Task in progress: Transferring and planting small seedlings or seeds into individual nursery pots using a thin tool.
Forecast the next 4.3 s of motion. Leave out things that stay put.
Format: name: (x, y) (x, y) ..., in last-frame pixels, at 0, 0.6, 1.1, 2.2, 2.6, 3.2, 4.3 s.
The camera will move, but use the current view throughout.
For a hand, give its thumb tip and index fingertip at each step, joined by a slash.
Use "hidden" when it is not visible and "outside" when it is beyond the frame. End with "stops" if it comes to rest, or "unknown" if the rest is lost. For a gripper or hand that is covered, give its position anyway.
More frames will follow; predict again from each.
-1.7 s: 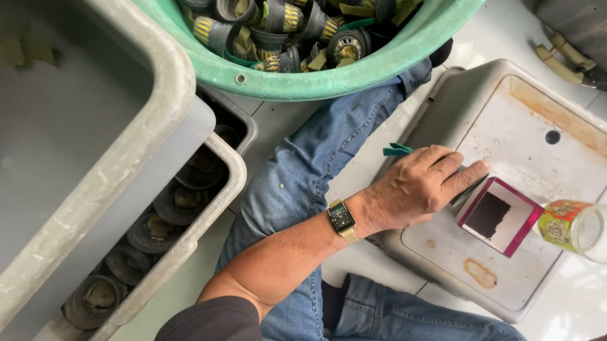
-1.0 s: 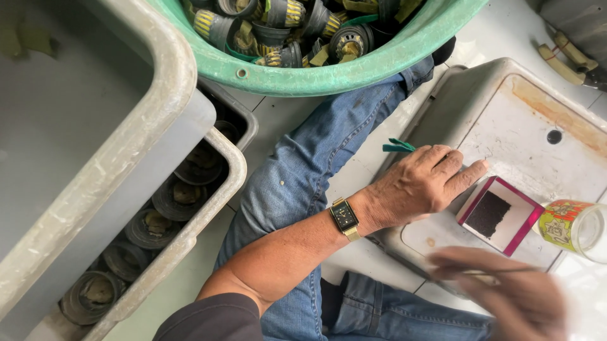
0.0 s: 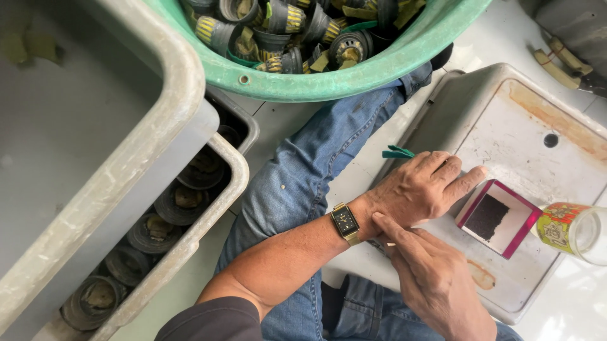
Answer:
thin wooden stick: (392, 244) (385, 258) (382, 258) (387, 252) stops
right hand: (393, 252)/(380, 211) (387, 263)/(366, 226) stops

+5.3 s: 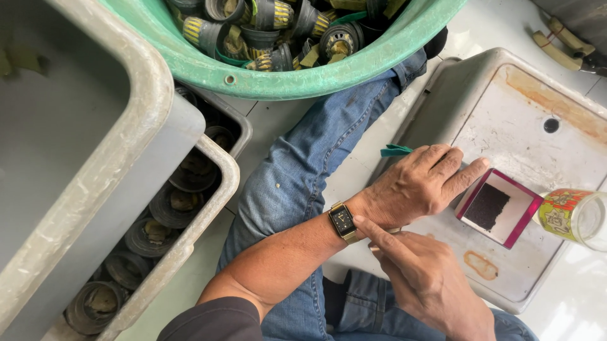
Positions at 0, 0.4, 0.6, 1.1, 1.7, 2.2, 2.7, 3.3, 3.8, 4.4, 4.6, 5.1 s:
small gray net pot with sponge and green wick: (455, 198) (455, 198) (456, 197) (463, 186) (452, 184) (465, 211) (465, 215) (467, 217) (463, 211) (458, 197) (458, 199) (465, 207)
thin wooden stick: (387, 237) (387, 235) (387, 238) (476, 243) outside (552, 230) (541, 230) (539, 231) (572, 246) outside outside outside
left hand: (452, 175)/(488, 159) (453, 175)/(487, 159) (452, 175)/(487, 158) (443, 173)/(476, 155) (442, 208)/(460, 165) (448, 235)/(481, 202) (450, 239)/(481, 207) (448, 239)/(483, 209) (448, 238)/(482, 200) (447, 223)/(461, 192) (448, 225)/(459, 191) (454, 238)/(470, 191)
right hand: (380, 257)/(364, 220) (376, 253)/(363, 208) (377, 253)/(363, 208) (412, 259)/(402, 226) (589, 243)/(585, 230) (538, 231)/(535, 221) (531, 231)/(529, 221) (527, 232)/(524, 222) (550, 248)/(546, 234) outside outside outside

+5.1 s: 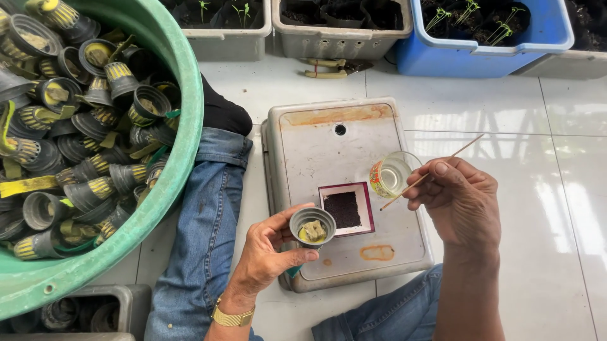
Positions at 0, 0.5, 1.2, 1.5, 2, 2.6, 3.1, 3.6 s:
small gray net pot with sponge and green wick: (312, 227) (323, 235) (326, 232) stops
thin wooden stick: (432, 172) (397, 201) (390, 209) (386, 212) (386, 209) (381, 215) (379, 209) (388, 202)
left hand: (316, 258)/(312, 211) (325, 263)/(320, 207) (328, 262)/(321, 205) (328, 263)/(322, 206) (331, 261)/(333, 214) (329, 258)/(331, 225) (330, 257)/(330, 221) (326, 256)/(327, 220)
right hand: (443, 163)/(428, 169) (390, 203)/(378, 205) (371, 211)/(367, 203) (367, 214)/(364, 203) (361, 213)/(363, 202) (357, 222)/(359, 208) (352, 215)/(358, 210) (361, 206)/(369, 201)

